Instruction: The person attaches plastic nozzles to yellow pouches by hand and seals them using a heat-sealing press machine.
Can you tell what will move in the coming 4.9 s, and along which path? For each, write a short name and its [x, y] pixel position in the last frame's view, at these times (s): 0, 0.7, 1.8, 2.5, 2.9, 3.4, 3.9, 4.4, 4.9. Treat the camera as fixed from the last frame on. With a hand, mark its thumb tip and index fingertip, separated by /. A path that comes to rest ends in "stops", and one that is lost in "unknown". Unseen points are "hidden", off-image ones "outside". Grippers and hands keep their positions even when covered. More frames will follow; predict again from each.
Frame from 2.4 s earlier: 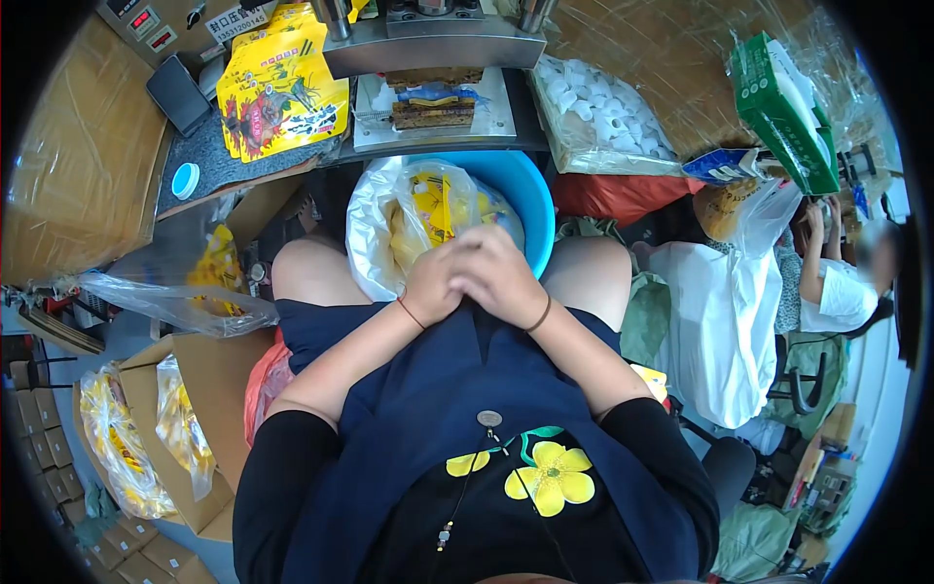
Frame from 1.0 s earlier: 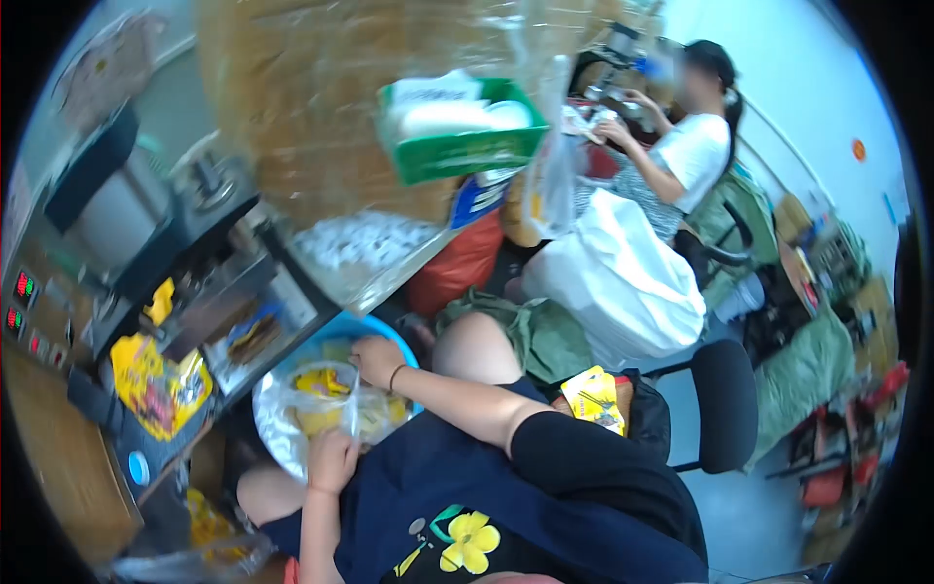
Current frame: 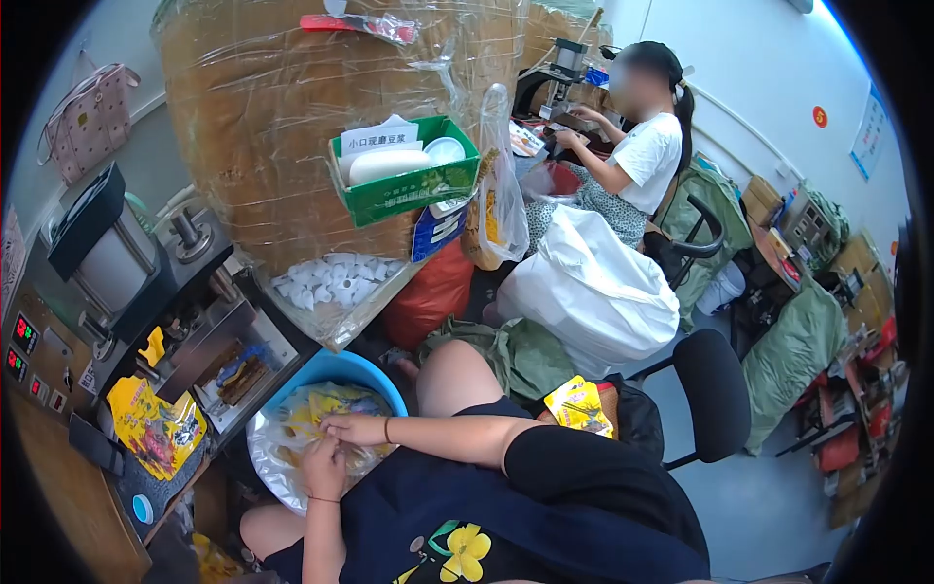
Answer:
blue plastic basin: [328, 431] [328, 431] [324, 465] [324, 428] [330, 425] [314, 436] [314, 436] [314, 436] [322, 425]
clear plastic liner bag: hidden hidden [307, 501] [305, 458] [309, 457] [299, 460] [293, 462] [321, 436] [329, 435]
left hand: [338, 450]/[335, 443] [362, 474]/[358, 471] unknown
right hand: [329, 437]/[317, 429] [346, 421]/[350, 420] [356, 414]/[355, 412] [365, 374]/[359, 351] [363, 375]/[360, 351] [331, 472]/[329, 469] [306, 489]/[296, 476] [372, 366]/[358, 359] [361, 345]/[355, 333]

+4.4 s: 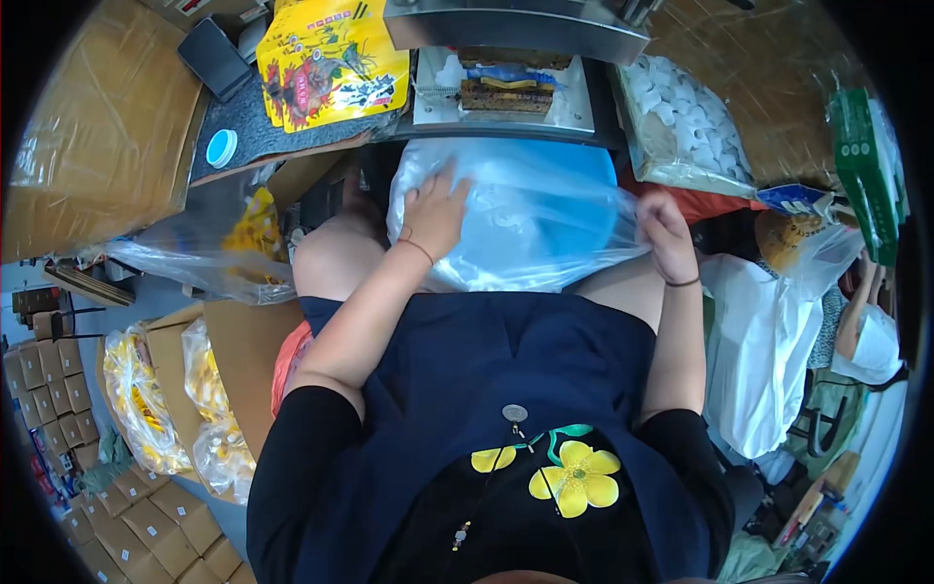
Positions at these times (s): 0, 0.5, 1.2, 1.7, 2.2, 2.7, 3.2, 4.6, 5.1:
blue plastic basin: [505, 207] [510, 199] [514, 212] [512, 228] [520, 231] [510, 217] [497, 214] stops
clear plastic liner bag: [511, 216] [508, 210] [516, 214] [513, 233] [521, 236] [510, 225] [493, 218] stops
yellow printed pouch: [340, 76] [340, 76] [340, 76] [340, 76] [340, 76] [340, 76] [340, 76] [379, 111] [538, 219]
left hand: [458, 207]/[463, 176] [423, 107]/[410, 98] [436, 234]/[437, 217] [406, 276]/[406, 269] [414, 300]/[420, 295] [434, 293]/[438, 281] [437, 296]/[446, 286] [368, 149]/[358, 129] [525, 224]/[541, 228]
right hand: [640, 221]/[639, 203] [621, 177]/[624, 162] [603, 257]/[610, 247] [584, 276]/[589, 265] [584, 329]/[572, 324] [580, 278]/[590, 272] [571, 280]/[571, 264] [691, 106]/[689, 97] [568, 133]/[565, 126]

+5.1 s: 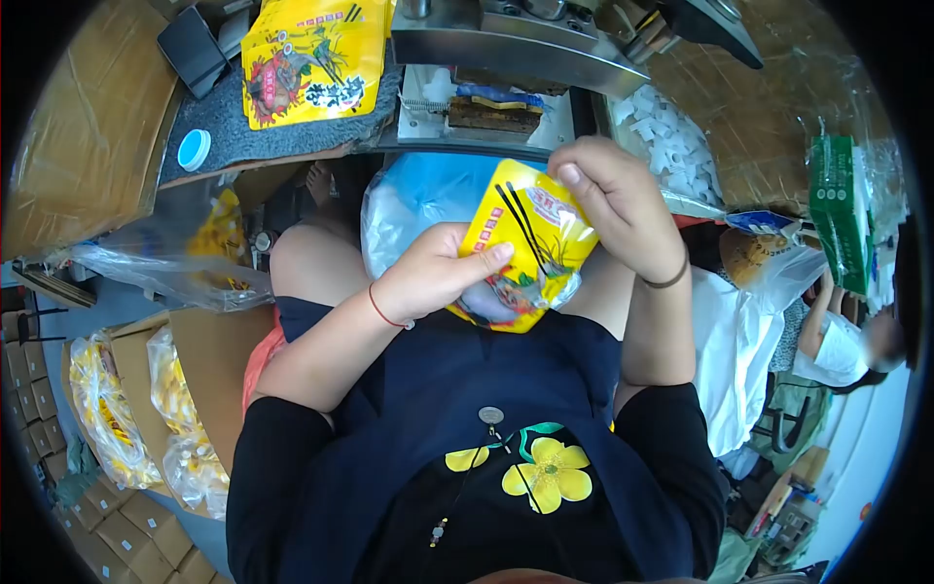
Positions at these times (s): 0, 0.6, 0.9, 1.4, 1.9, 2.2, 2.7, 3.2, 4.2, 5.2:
yellow printed pouch: [525, 245] [492, 177] [471, 270] [471, 270] [471, 270] [471, 270] [471, 270] hidden hidden hidden
yellow printed pouch: [314, 66] [314, 66] [312, 66] [493, 196] [503, 200] [491, 177] [491, 177] [491, 177] [491, 177] hidden
yellow printed pouch: hidden hidden hidden [314, 65] [314, 65] [314, 65] [413, 156] [528, 250] [473, 264] [473, 264]
yellow printed pouch: hidden hidden hidden hidden hidden hidden [321, 89] [321, 89] [447, 181] [490, 175]
white plastic nozzle: hidden hidden hidden [548, 138] [518, 109] hidden hidden hidden hidden hidden
white plastic nozzle: hidden hidden hidden hidden hidden hidden [540, 174] [563, 167] hidden hidden
white plastic nozzle: hidden hidden hidden hidden hidden hidden hidden hidden [541, 155] [514, 111]
left hand: [512, 250]/[525, 252] [487, 175]/[499, 160] [347, 115]/[330, 76] [465, 214]/[464, 211] [496, 218]/[511, 197] [430, 128]/[409, 108] [394, 180]/[392, 181] [518, 274]/[531, 257] [424, 202]/[409, 206] [367, 72]/[339, 62]
right hand: [564, 167]/[559, 158] [637, 131]/[643, 118] [631, 141]/[632, 131] [562, 150]/[557, 138] [642, 138]/[637, 114] [629, 139]/[632, 123] [540, 176]/[538, 166] [593, 143]/[591, 125] [558, 161]/[555, 150] [630, 144]/[640, 136]

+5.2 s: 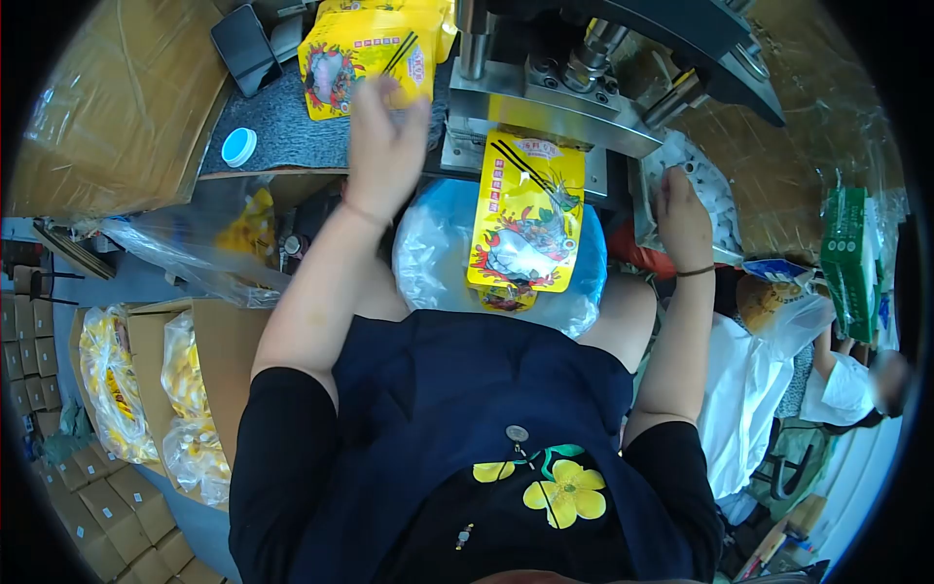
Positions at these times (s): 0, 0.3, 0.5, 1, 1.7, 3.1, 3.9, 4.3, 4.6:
yellow printed pouch: [366, 67] [360, 78] [352, 86] [480, 188] [564, 291] hidden hidden [496, 247] [496, 247]
yellow printed pouch: hidden hidden hidden [360, 93] [360, 93] [540, 257] [545, 269] [560, 278] [557, 285]
white plastic nozzle: [552, 149] [547, 138] [543, 131] hidden hidden hidden hidden hidden hidden
white plastic nozzle: hidden hidden hidden hidden hidden [565, 183] [584, 198] [600, 218] [592, 214]
left hand: [419, 99]/[394, 85] [399, 73]/[377, 38] [387, 84]/[362, 44] [449, 208]/[447, 203] [551, 297]/[565, 285] [523, 254]/[529, 253] [542, 271]/[555, 264] [546, 284]/[559, 275] [550, 298]/[567, 284]
right hand: [658, 189]/[667, 181] [661, 188]/[667, 173] [673, 188]/[676, 170] [671, 178]/[672, 174] [615, 215]/[606, 207] [566, 196]/[574, 183] [655, 185]/[653, 162] [590, 231]/[581, 206] [650, 191]/[646, 167]

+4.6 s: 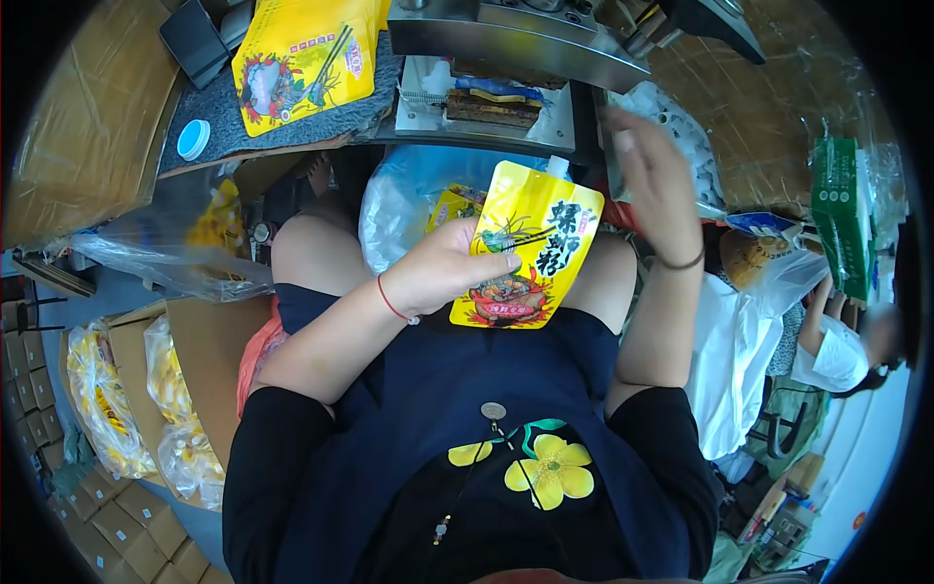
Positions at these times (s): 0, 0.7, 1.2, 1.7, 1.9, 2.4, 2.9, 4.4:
yellow printed pouch: [525, 245] [474, 257] [474, 257] [474, 257] [474, 257] [474, 257] hidden hidden
yellow printed pouch: [304, 70] [303, 67] [470, 175] [512, 211] [489, 165] [490, 168] hidden hidden
yellow printed pouch: hidden hidden [304, 65] [304, 65] [304, 65] [351, 116] [515, 211] [351, 227]
left hand: [519, 258]/[536, 244] [349, 86]/[311, 45] [448, 197]/[445, 190] [500, 225]/[513, 202] [479, 160]/[490, 138] [352, 144]/[346, 122] [495, 213]/[507, 209] [336, 237]/[353, 214]
right hand: [620, 139]/[614, 114] [636, 129]/[636, 109] [554, 136]/[556, 122] [646, 139]/[645, 119] [632, 145]/[632, 127] [622, 155]/[624, 146] [563, 143]/[564, 145] [471, 235]/[463, 230]

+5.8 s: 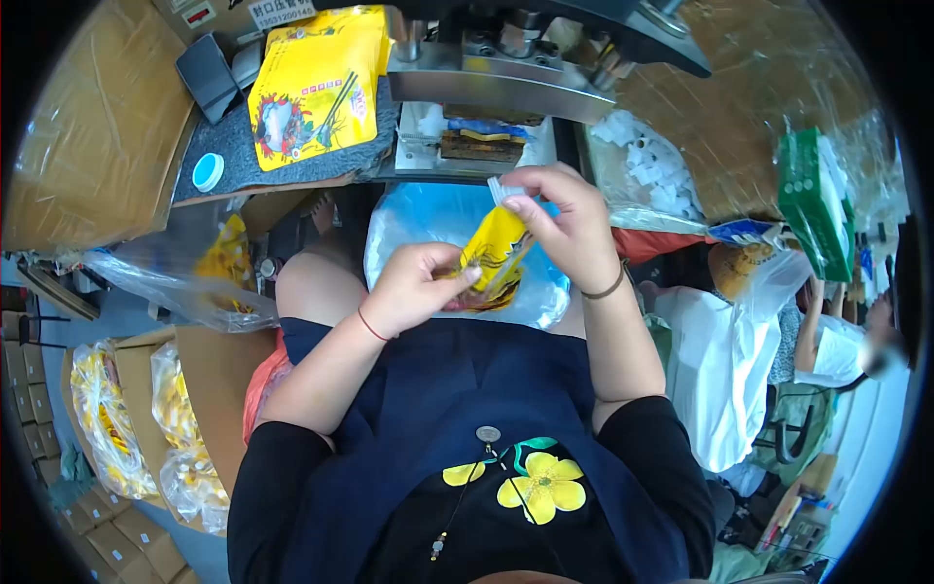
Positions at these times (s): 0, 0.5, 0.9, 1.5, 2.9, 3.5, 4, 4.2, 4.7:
yellow printed pouch: [493, 257] [488, 229] [481, 203] [481, 203] [481, 203] hidden hidden hidden hidden
yellow printed pouch: [314, 105] [314, 105] [314, 105] [455, 204] [480, 286] stops
yellow printed pouch: hidden hidden hidden [313, 105] [364, 159] [529, 265] [516, 255] [490, 200] [485, 204]
yellow printed pouch: hidden hidden hidden hidden [315, 104] [315, 104] [315, 104] [315, 104] [337, 124]
white plastic nozzle: [505, 191] [495, 142] hidden hidden hidden hidden hidden hidden hidden
white plastic nozzle: hidden hidden hidden hidden [550, 217] [563, 188] [536, 179] [494, 121] hidden
left hand: [475, 275]/[475, 274] [484, 244]/[499, 221] [391, 137]/[369, 125] [436, 227]/[430, 220] [359, 186]/[357, 171] [507, 258]/[517, 261] [508, 266]/[519, 248] [482, 199]/[493, 183] [365, 185]/[360, 138]
right hand: [522, 195]/[517, 185] [625, 176]/[632, 155] [609, 163]/[612, 148] [548, 186]/[541, 171] [557, 216]/[553, 209] [567, 181]/[567, 181] [614, 149]/[612, 125] [605, 158]/[605, 136] [605, 152]/[602, 134]

